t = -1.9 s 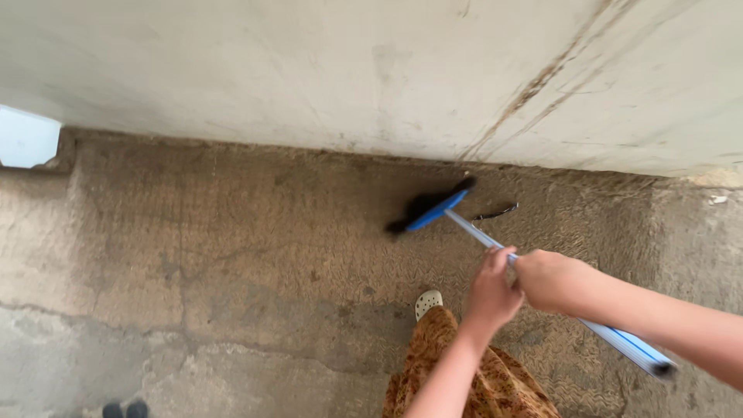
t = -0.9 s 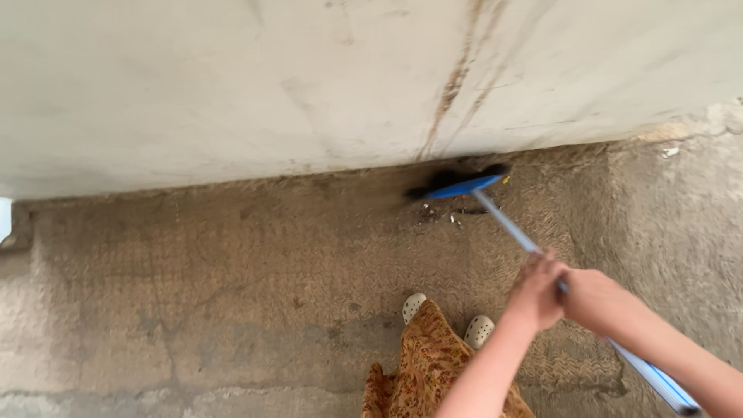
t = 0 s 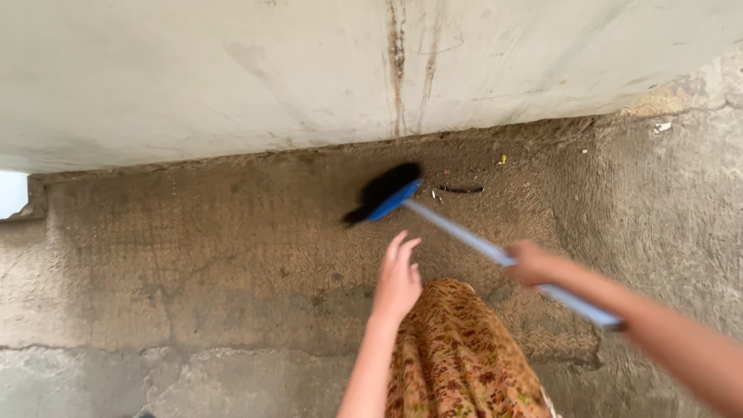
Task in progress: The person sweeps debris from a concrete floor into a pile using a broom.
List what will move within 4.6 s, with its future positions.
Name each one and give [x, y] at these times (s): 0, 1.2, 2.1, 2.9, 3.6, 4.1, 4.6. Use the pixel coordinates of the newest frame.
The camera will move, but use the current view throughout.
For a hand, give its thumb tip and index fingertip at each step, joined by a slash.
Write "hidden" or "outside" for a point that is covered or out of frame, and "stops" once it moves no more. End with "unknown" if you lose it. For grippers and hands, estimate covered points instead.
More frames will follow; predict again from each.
blue broom with black bristles: [459, 232] [570, 232] [583, 231] [368, 253] [501, 276] [584, 265] [561, 296]
small debris with a wrapper strip: [455, 190] [549, 192] [554, 198] stops
left hand: [416, 268]/[418, 240] [461, 265]/[472, 244] [462, 258]/[478, 240] [426, 268]/[444, 253] [460, 258]/[479, 245] [511, 253]/[533, 242] [573, 254]/[599, 245]
right hand: [506, 273]/[499, 260] [611, 287]/[610, 266] [604, 284]/[607, 266] [431, 335]/[426, 315] [535, 352]/[530, 318] [601, 330]/[600, 305] [608, 370]/[593, 334]

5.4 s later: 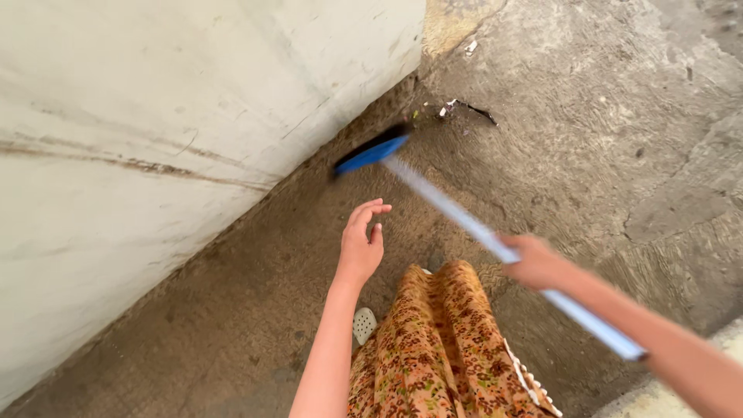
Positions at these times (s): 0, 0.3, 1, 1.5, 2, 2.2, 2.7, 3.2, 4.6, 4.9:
blue broom with black bristles: [450, 209] [393, 229] [439, 210] [499, 159] [457, 184] [477, 151] [490, 276] [458, 136] [720, 252] [623, 141]
left hand: [376, 226]/[388, 209] [383, 218]/[396, 202] [405, 212]/[420, 198] [398, 187]/[413, 175] [391, 136]/[410, 133] [393, 137]/[413, 137] [428, 164]/[447, 168] [425, 155]/[440, 146] [655, 134]/[677, 127] [656, 129]/[676, 120]
right hand: [504, 271]/[493, 238] [432, 265]/[421, 241] [498, 265]/[486, 236] [512, 212]/[515, 193] [467, 235]/[470, 216] [465, 210]/[477, 195] [453, 298]/[454, 309] [436, 168]/[431, 177] [640, 247]/[636, 254] [582, 170]/[583, 175]

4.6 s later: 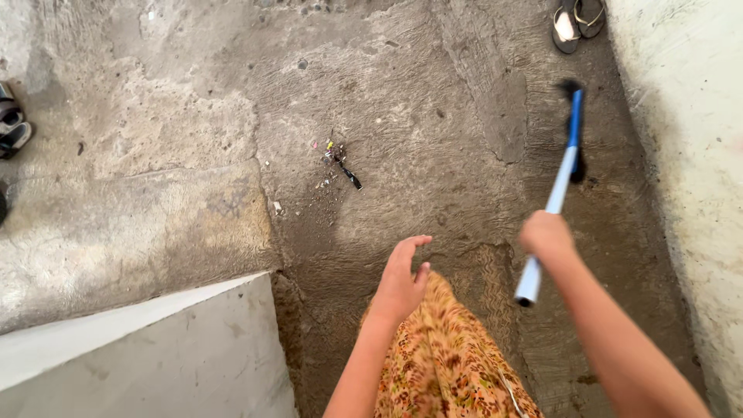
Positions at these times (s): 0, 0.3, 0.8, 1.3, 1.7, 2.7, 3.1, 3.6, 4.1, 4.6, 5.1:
blue broom with black bristles: [563, 180] [421, 190] [479, 123] [379, 122] [447, 97] outside [374, 68] [339, 103] [358, 307] [307, 166] [273, 102]
left hand: [426, 263]/[428, 238] [422, 248]/[422, 224] [414, 181]/[419, 160] [370, 129]/[372, 109] [364, 110]/[366, 92] [371, 25]/[364, 10] [353, 39]/[344, 25] [334, 123]/[320, 114] [352, 256]/[333, 261] [318, 152]/[303, 162] [315, 111]/[301, 117]
right hand: [527, 237]/[532, 240] [431, 240]/[435, 236] [489, 193]/[491, 193] [436, 165]/[434, 161] [479, 124]/[479, 121] [465, 27]/[464, 24] [417, 86]/[418, 77] [393, 93]/[399, 83] [391, 244]/[388, 250] [322, 111]/[312, 128] [296, 30]/[282, 53]

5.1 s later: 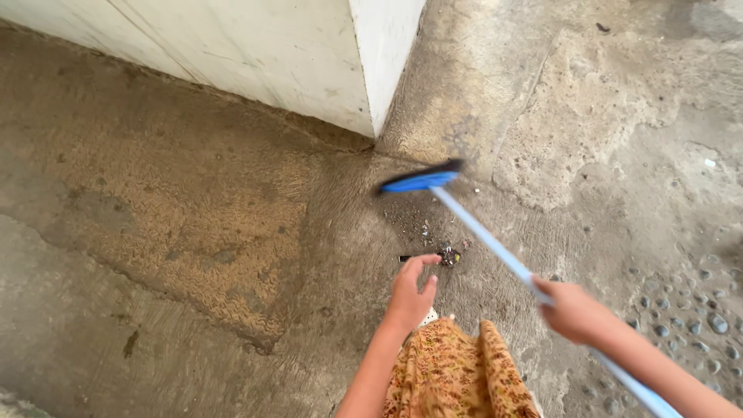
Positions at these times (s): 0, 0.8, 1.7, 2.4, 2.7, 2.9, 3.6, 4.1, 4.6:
blue broom with black bristles: [488, 239] [508, 272] [500, 284] [404, 247] [520, 263] [496, 249] [574, 277] [456, 278] [580, 303]
small debris with a wrapper strip: [443, 254] [443, 254] [496, 250] [521, 234] stops
left hand: [434, 277]/[440, 260] [413, 309]/[414, 288] [406, 320]/[411, 299] [420, 293]/[425, 275] [452, 291]/[458, 274] [475, 287]/[482, 270] [489, 298]/[497, 283] [465, 297]/[470, 279] [480, 308]/[489, 292]
right hand: [538, 308]/[529, 278] [550, 336]/[543, 306] [515, 342]/[516, 339] [438, 298]/[438, 291] [553, 317]/[546, 301] [540, 315]/[533, 298] [597, 331]/[596, 308] [491, 329]/[486, 318] [607, 369]/[600, 343]

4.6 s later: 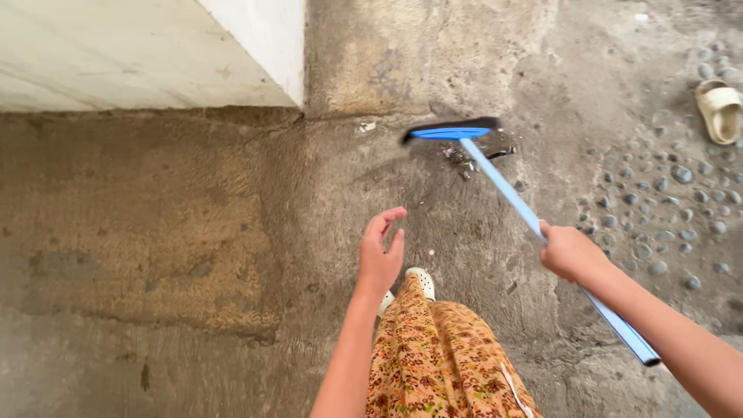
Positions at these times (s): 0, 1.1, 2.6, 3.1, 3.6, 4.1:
blue broom with black bristles: [511, 195] [478, 250] [483, 258] [514, 261] [490, 213] [199, 254]
left hand: [400, 231]/[403, 213] [425, 231]/[431, 215] [457, 228]/[465, 213] [460, 228]/[468, 213] [434, 223]/[438, 205] [253, 256]/[224, 234]
right hand: [545, 247]/[538, 226] [527, 299]/[512, 269] [511, 286]/[508, 273] [554, 300]/[546, 281] [514, 262]/[511, 247] [232, 269]/[244, 266]

